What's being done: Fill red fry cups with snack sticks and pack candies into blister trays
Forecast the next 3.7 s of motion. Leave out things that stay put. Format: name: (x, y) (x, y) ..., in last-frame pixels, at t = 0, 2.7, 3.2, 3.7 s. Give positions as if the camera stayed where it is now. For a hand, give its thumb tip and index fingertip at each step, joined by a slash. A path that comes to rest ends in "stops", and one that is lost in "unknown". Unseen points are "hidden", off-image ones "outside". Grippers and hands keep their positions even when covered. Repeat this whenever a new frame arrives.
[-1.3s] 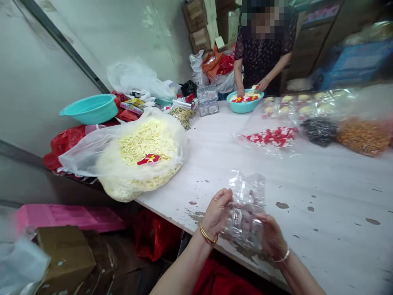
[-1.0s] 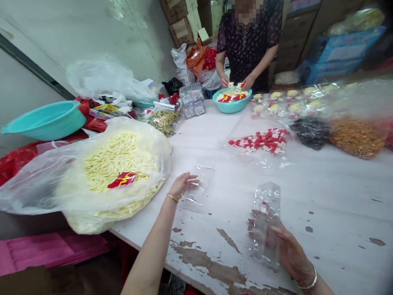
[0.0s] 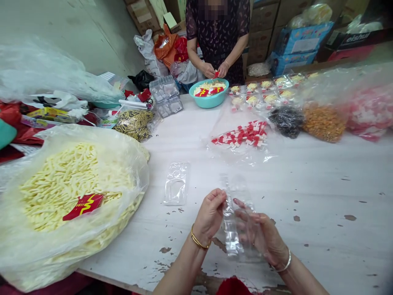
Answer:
clear blister tray: (232, 221) hidden (192, 190) (192, 190)
clear blister tray: (249, 229) hidden (229, 201) (218, 192)

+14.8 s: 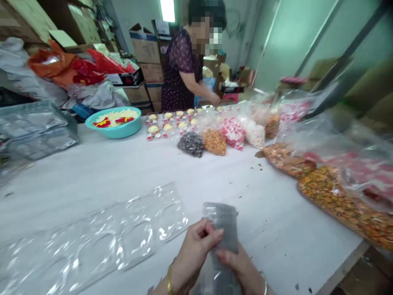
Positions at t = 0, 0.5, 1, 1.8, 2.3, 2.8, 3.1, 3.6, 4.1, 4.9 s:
stack of clear blister trays: (221, 246) (274, 237) (236, 248) (314, 254) (273, 231) (316, 241) (316, 236) (292, 225) (315, 235) (319, 235)
clear blister tray: hidden (213, 201) (201, 198) stops
clear blister tray: hidden hidden hidden (230, 201) (224, 188) stops
clear blister tray: hidden hidden hidden hidden hidden (270, 193) (249, 177) stops
clear blister tray: hidden hidden hidden hidden hidden hidden hidden hidden (273, 187) (255, 173)
left hand: (225, 232)/(212, 243) (201, 180)/(200, 185) (237, 225)/(234, 230) (229, 171)/(225, 175) (281, 211)/(273, 216) (266, 168)/(260, 175) (245, 166)/(232, 164) (304, 205)/(291, 208) (283, 163)/(277, 168) (257, 165)/(244, 156)
right hand: (222, 256)/(213, 234) (276, 225)/(275, 221) (232, 241)/(231, 221) (320, 243)/(314, 239) (266, 223)/(259, 207) (329, 229)/(317, 227) (317, 224)/(308, 221) (285, 214)/(275, 204) (324, 225)/(316, 226) (325, 229)/(307, 230)

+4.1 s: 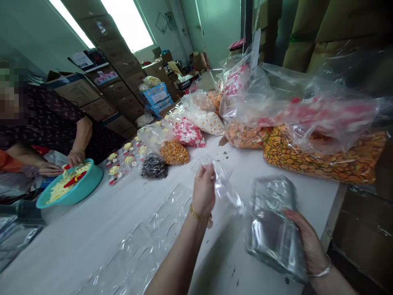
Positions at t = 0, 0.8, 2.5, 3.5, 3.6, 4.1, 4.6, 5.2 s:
stack of clear blister trays: (276, 227) (278, 227) outside outside outside outside outside outside
clear blister tray: (226, 187) (222, 167) stops
clear blister tray: hidden hidden hidden (269, 247) (272, 235) (272, 229) stops
clear blister tray: hidden hidden hidden hidden hidden hidden outside (252, 264)
left hand: (215, 164)/(213, 171) (215, 163)/(201, 158) (279, 217)/(264, 208) (239, 227)/(238, 232) (243, 221)/(237, 221) outside outside unknown
right hand: (281, 211)/(277, 214) (278, 221)/(270, 223) outside/(389, 291) outside outside outside outside outside

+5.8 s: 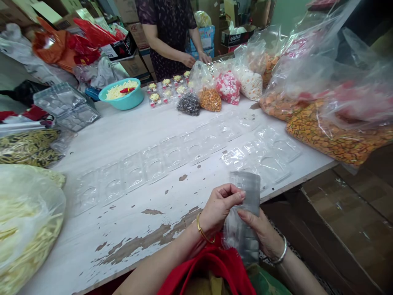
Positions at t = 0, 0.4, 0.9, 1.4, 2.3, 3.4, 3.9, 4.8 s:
stack of clear blister trays: (243, 217) (275, 209) (216, 214) (187, 232) (149, 254) (148, 253) (131, 266) (108, 281)
left hand: (248, 194)/(242, 199) (198, 173)/(198, 176) (204, 198)/(208, 199) (170, 211)/(169, 222) (142, 245)/(144, 250) (127, 238)/(137, 232) (114, 252)/(119, 261) (97, 267)/(106, 265)
right hand: (240, 209)/(236, 194) (283, 195)/(267, 194) (211, 216)/(212, 192) (190, 219)/(191, 218) (144, 257)/(156, 223) (136, 256)/(150, 227) (130, 259)/(135, 254) (102, 279)/(121, 237)

